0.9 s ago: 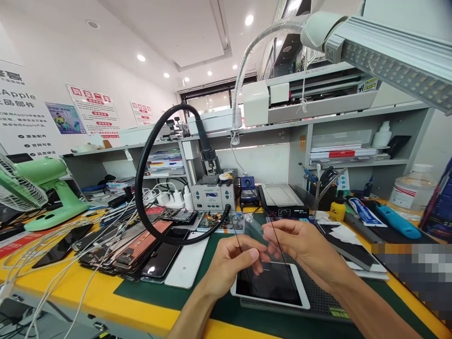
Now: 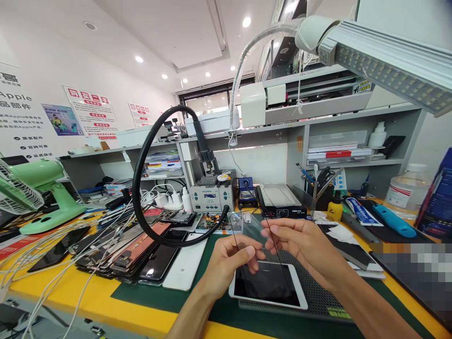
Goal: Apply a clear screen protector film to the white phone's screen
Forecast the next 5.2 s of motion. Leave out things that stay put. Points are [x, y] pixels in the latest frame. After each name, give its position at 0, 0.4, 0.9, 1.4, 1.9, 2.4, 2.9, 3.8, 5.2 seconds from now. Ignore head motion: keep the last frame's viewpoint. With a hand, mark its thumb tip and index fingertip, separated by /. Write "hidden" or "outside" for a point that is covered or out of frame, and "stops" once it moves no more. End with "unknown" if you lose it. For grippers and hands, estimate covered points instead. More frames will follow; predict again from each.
clear screen protector with thin black edges: [257, 247] [258, 247] [255, 247] [255, 250] [255, 250] [266, 261] [269, 269] [272, 280] [257, 235]
left hand: [256, 248]/[262, 250] [257, 247]/[262, 249] [255, 243]/[258, 246] [255, 242]/[257, 244] [254, 243]/[256, 245] [267, 255]/[268, 259] [273, 266]/[274, 269] [274, 275]/[277, 278] [266, 252]/[260, 251]
right hand: [269, 224]/[261, 225] [267, 225]/[263, 226] [269, 220]/[268, 218] [271, 223]/[271, 223] [271, 218]/[267, 210] [261, 220]/[259, 237] [252, 231]/[258, 235] [261, 221]/[263, 236] [261, 228]/[258, 231]

